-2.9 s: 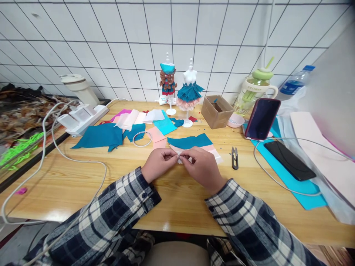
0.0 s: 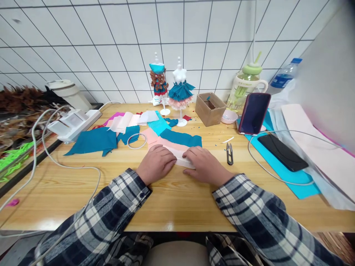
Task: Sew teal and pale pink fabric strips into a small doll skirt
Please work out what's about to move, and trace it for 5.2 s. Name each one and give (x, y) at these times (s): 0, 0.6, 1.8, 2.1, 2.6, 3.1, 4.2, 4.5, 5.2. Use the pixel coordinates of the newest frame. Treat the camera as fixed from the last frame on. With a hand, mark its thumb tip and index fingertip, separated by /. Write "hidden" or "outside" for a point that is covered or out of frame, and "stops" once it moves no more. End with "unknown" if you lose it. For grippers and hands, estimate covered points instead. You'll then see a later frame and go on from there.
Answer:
left hand: (175, 161)/(177, 161) (167, 159)/(171, 158) (162, 159)/(162, 159) (164, 156)/(163, 156) (165, 153)/(160, 154) (167, 152)/(166, 140) (185, 183)/(177, 157) (183, 182)/(180, 157) (180, 163)/(176, 155)
right hand: (185, 171)/(184, 159) (186, 173)/(181, 155) (189, 164)/(187, 163) (190, 160)/(191, 163) (188, 159)/(193, 163) (186, 160)/(192, 163) (185, 159)/(191, 162) (187, 159)/(193, 161) (198, 155)/(197, 155)

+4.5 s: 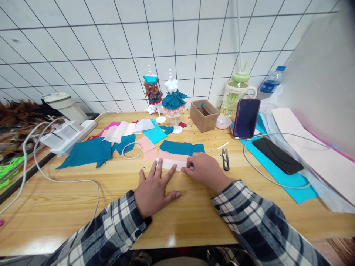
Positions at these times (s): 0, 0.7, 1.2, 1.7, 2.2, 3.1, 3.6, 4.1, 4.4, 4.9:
teal, pink and white layered fabric panel: (178, 156) (181, 150) (177, 149) (180, 161) (181, 168) (184, 159) (185, 163) (187, 167) stops
left hand: (180, 192)/(176, 166) (175, 172)/(172, 164) (177, 169)/(180, 158) (176, 180)/(183, 169) (181, 184)/(179, 182) (175, 173)/(180, 172) (177, 171)/(176, 176) stops
right hand: (184, 168)/(190, 169) (194, 163)/(193, 162) (178, 170)/(171, 171) (183, 171)/(173, 167) (179, 176)/(168, 170) (178, 168)/(178, 169) stops

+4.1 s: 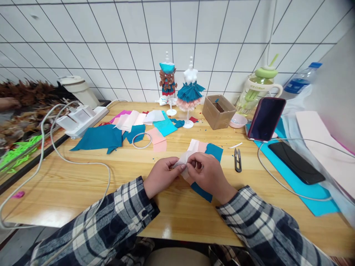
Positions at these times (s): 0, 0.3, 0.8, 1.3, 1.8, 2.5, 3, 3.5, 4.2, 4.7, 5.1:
teal, pink and white layered fabric panel: (198, 163) (198, 163) (198, 163) (198, 164) (197, 164) (197, 162) (197, 164) (199, 175) (190, 173) (186, 174) (184, 176)
white tape backing strip: hidden hidden hidden hidden hidden hidden (186, 159) (202, 151) (221, 140) (220, 143) (220, 143)
left hand: (187, 166)/(184, 172) (187, 166)/(184, 172) (186, 164)/(183, 171) (181, 165)/(180, 169) (182, 165)/(182, 169) (185, 165)/(185, 170) (185, 166)/(183, 173) (184, 168)/(181, 174) (167, 162)/(170, 161) (165, 160)/(168, 158) (167, 159)/(167, 159)
right hand: (189, 166)/(189, 167) (189, 165)/(189, 166) (189, 165)/(187, 165) (186, 166)/(183, 166) (187, 167)/(184, 165) (188, 166)/(189, 168) (189, 166)/(188, 167) (211, 150)/(209, 150) (232, 144)/(228, 139) (205, 159)/(195, 150) (198, 160)/(191, 147)

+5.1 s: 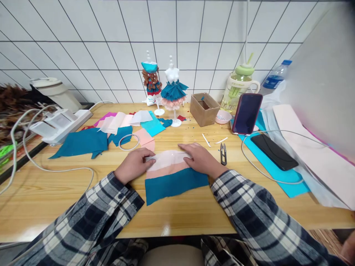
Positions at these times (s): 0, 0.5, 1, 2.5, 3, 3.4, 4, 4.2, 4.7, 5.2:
left hand: (155, 160)/(155, 159) (152, 159)/(154, 157) (148, 159)/(152, 159) (151, 164)/(159, 146) (174, 176)/(175, 157) (171, 177)/(173, 158) (157, 156)/(157, 158) (160, 157)/(162, 150) (178, 162)/(178, 154) (174, 158)/(174, 160)
right hand: (186, 158)/(179, 146) (188, 160)/(175, 152) (188, 161)/(172, 153) (186, 162)/(174, 155) (187, 162)/(176, 149) (189, 164)/(178, 156) (193, 152)/(193, 150) (189, 156)/(190, 156) (186, 154)/(185, 151) (189, 148)/(188, 149)

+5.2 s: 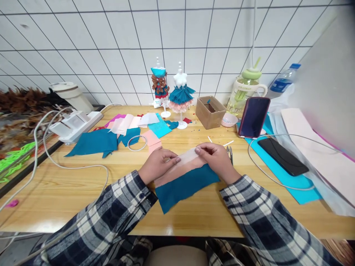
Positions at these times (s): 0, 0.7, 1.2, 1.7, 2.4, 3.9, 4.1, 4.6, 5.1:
teal, pink and white layered fabric panel: (185, 176) (193, 166) (193, 168) (190, 181) (187, 174) stops
left hand: (181, 159)/(180, 161) (177, 157)/(173, 164) (172, 156)/(170, 162) (179, 158)/(183, 165) (184, 161)/(182, 165) (182, 165)/(184, 167) (183, 165)/(184, 166) (182, 163)/(182, 168) (180, 164)/(180, 170)
right hand: (196, 150)/(195, 151) (207, 141)/(206, 142) (208, 141)/(207, 144) (182, 169)/(183, 160) (188, 158)/(185, 155) (186, 162)/(185, 164) (186, 163)/(185, 164) (184, 163)/(183, 163) (183, 164)/(182, 166)

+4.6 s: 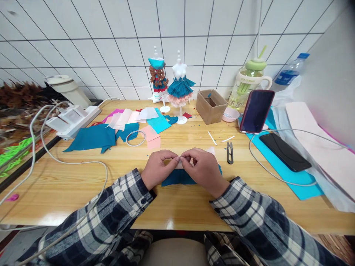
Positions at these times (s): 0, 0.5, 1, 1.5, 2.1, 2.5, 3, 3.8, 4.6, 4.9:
left hand: (181, 158)/(180, 163) (178, 159)/(179, 166) (179, 160)/(180, 168) (179, 161)/(181, 167) (180, 161)/(181, 169) (179, 157)/(180, 164) (180, 159)/(182, 164) (170, 146)/(171, 154) (165, 148)/(172, 143) (165, 148)/(170, 141)
right hand: (183, 159)/(182, 159) (182, 159)/(181, 161) (183, 159)/(182, 160) (183, 160)/(183, 160) (184, 161)/(184, 161) (186, 157)/(186, 157) (184, 157)/(184, 158) (195, 145)/(197, 147) (215, 107)/(212, 104) (191, 135)/(186, 129)

